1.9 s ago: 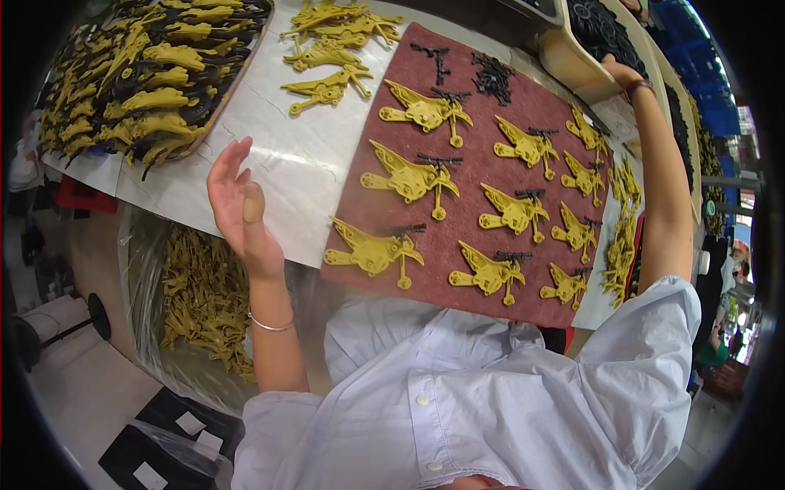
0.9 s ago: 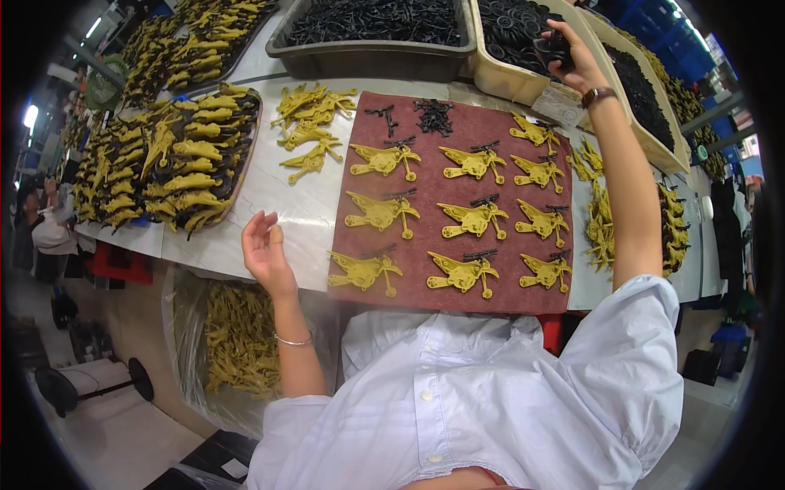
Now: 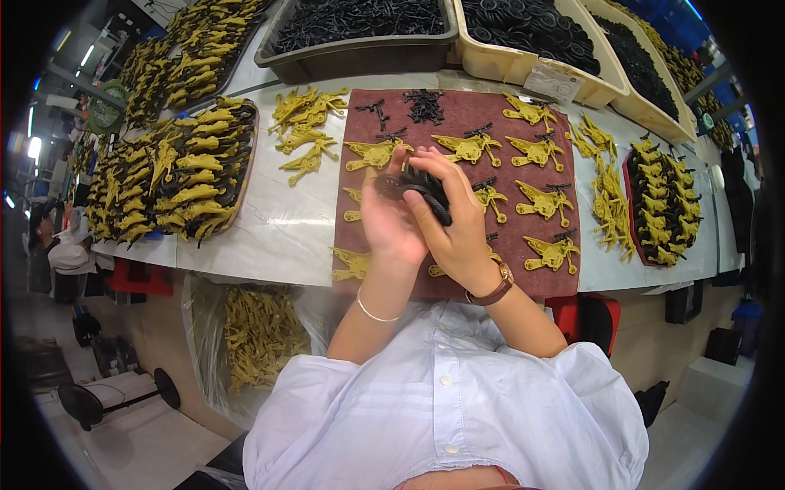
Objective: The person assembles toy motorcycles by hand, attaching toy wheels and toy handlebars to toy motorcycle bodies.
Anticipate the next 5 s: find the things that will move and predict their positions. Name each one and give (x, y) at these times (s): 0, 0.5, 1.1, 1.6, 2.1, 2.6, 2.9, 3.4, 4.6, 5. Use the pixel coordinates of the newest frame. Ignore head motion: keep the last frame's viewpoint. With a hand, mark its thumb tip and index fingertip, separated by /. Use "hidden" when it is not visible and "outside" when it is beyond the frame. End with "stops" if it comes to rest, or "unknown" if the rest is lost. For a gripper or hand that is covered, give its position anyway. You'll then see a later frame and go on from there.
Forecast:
handful of black toy wheels: (423, 191) (429, 207) (474, 186) (442, 218) (432, 155) (414, 152) (421, 143) (414, 196) (418, 214) (421, 214)
small bunch of black toy wheels: hidden hidden (422, 214) (371, 223) (312, 165) (327, 170) (319, 171) (351, 198) (334, 245) (314, 259)
left hand: (371, 173)/(397, 154) (368, 180)/(399, 166) (403, 175)/(418, 180) (399, 210)/(398, 213) (335, 159)/(331, 164) (344, 166)/(336, 170) (340, 160)/(332, 160) (390, 193)/(384, 179) (356, 242)/(353, 228) (338, 253)/(339, 249)
right hand: (409, 200)/(418, 161) (424, 212)/(425, 189) (464, 170)/(451, 177) (428, 207)/(433, 204) (412, 153)/(420, 146) (402, 169)/(404, 153) (407, 156)/(416, 144) (394, 217)/(400, 198) (414, 222)/(416, 205) (419, 222)/(424, 213)

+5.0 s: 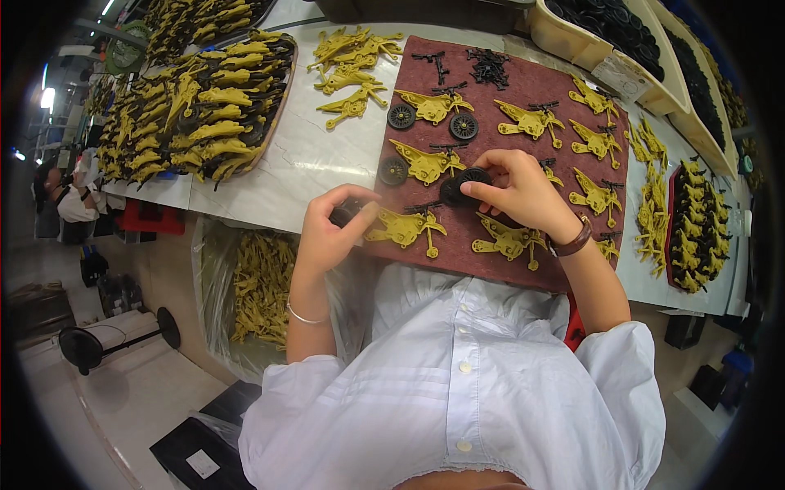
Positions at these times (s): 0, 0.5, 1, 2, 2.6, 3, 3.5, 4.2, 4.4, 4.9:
small bunch of black toy wheels: (347, 214) (379, 216) (330, 241) (436, 249) (439, 258) (427, 268) (427, 247) hidden hidden hidden
black toy wheel: hidden (449, 204) (431, 254) hidden hidden hidden hidden (432, 253) stops
black toy wheel: hidden hidden hidden (527, 236) (532, 267) hidden hidden (534, 267) stops
left hand: (376, 211)/(377, 206) (418, 212)/(415, 204) (357, 238)/(353, 235) (441, 221)/(460, 197) (423, 218)/(467, 198) (419, 229)/(458, 206) (402, 216)/(436, 218) (488, 194)/(508, 170) (492, 188)/(505, 171) (493, 187)/(506, 173)
right hand: (470, 191)/(476, 182) (453, 218)/(445, 193) (432, 265)/(427, 244) (540, 235)/(537, 221) (528, 259)/(537, 242) (495, 254)/(497, 238) (487, 246)/(490, 225) (576, 201)/(578, 194) (569, 200)/(570, 193) (565, 196)/(568, 191)

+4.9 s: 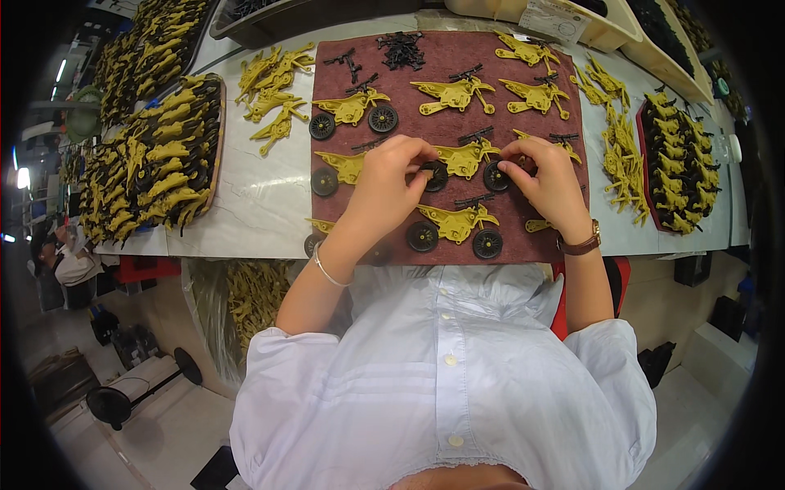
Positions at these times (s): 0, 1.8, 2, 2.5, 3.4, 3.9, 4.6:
handful of black toy wheels: hidden (458, 35) (462, 81) (457, 92) (516, 112) (527, 100) (546, 115)
black toy wheel: hidden hidden hidden hidden (448, 95) (428, 103) (430, 107)
left hand: (424, 174)/(433, 156) (393, 47)/(404, 33) (403, 29)/(447, 30) (417, 77)/(447, 72) (434, 88)/(441, 88) (421, 92)/(416, 87) (504, 116)/(502, 108)
right hand: (507, 163)/(510, 156) (449, 28)/(442, 13) (433, 85)/(441, 54) (445, 91)/(451, 61) (499, 80)/(486, 83) (502, 99)/(505, 94) (553, 88)/(533, 94)

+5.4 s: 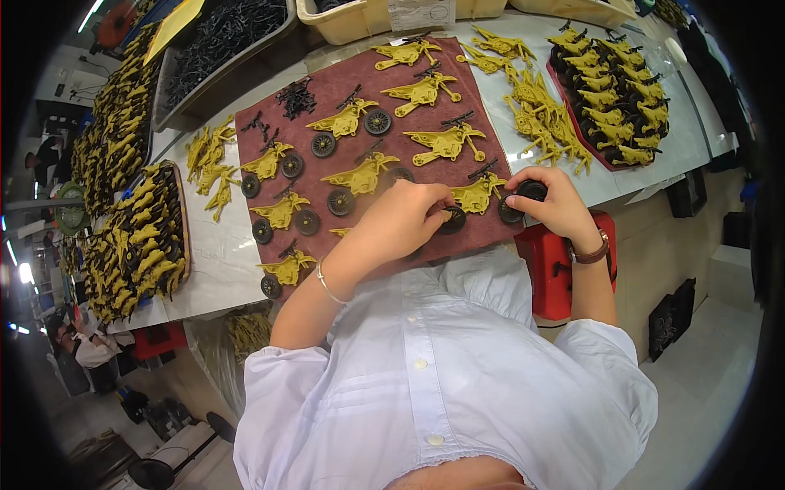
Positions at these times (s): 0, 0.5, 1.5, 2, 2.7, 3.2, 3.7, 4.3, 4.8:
handful of black toy wheels: (530, 192) (527, 191) (521, 145) (496, 132) (493, 137) (493, 138) hidden hidden hidden
black toy wheel: hidden hidden (401, 145) (421, 159) stops
black toy wheel: hidden hidden hidden (487, 139) (479, 154) stops
black toy wheel: hidden hidden hidden hidden hidden hidden (486, 101) (457, 97) (456, 97)
left hand: (444, 217)/(448, 206) (441, 216)/(442, 206) (395, 145)/(403, 127) (416, 154)/(415, 146) (408, 157)/(407, 148) (411, 150)/(407, 140) (398, 105)/(402, 83) (396, 107)/(397, 92) (410, 122)/(405, 106)
right hand: (512, 202)/(512, 191) (507, 198)/(512, 191) (520, 148)/(511, 131) (486, 136)/(485, 126) (477, 153)/(477, 141) (478, 161)/(476, 148) (478, 106)/(472, 93) (458, 104)/(458, 88) outside

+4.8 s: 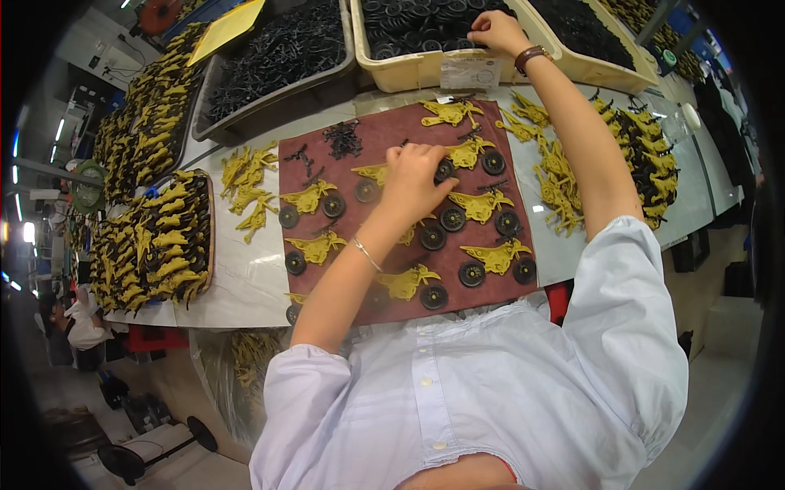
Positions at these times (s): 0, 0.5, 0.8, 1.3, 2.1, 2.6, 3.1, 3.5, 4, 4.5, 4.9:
black toy wheel: hidden hidden hidden (431, 61) (424, 121) (426, 126) (432, 128) (425, 126) stops
black toy wheel: hidden hidden hidden hidden (481, 100) (477, 115) stops
left hand: (449, 180)/(447, 164) (434, 180)/(430, 160) (422, 161)/(416, 147) (406, 106)/(401, 96) (418, 116)/(412, 113) (419, 124)/(415, 119) (446, 123)/(446, 113) (471, 160)/(475, 141) (471, 165)/(477, 142) (472, 166)/(477, 142) (429, 185)/(432, 158)
right hand: (467, 37)/(474, 28) (465, 61)/(467, 50) (459, 31)/(468, 30) (441, 59)/(444, 62) (472, 102)/(474, 106) (470, 118)/(470, 110) (470, 118)/(471, 111) (470, 117)/(471, 111) (472, 116)/(473, 115) (467, 107)/(475, 104) (368, 121)/(371, 113)

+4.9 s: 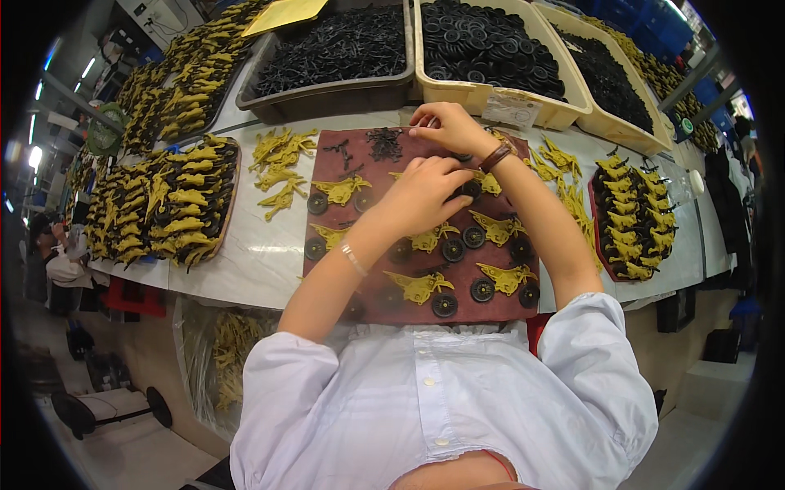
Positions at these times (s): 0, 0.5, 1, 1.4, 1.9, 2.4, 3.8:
bunch of small black plastic parts: (384, 145) (384, 143) (392, 132) (402, 123) (383, 194) (367, 198) (358, 191)
left hand: (462, 202)/(469, 178) (269, 227)/(270, 219) (275, 249)/(277, 241) (289, 232)/(292, 222) (359, 190)/(358, 169) (352, 192)/(350, 186) (318, 206)/(335, 193)
right hand: (415, 133)/(418, 126) (382, 163)/(380, 140) (389, 144)/(392, 134) (402, 111)/(397, 120) (364, 173)/(358, 184) (365, 201)/(368, 209) (348, 198)/(351, 195)

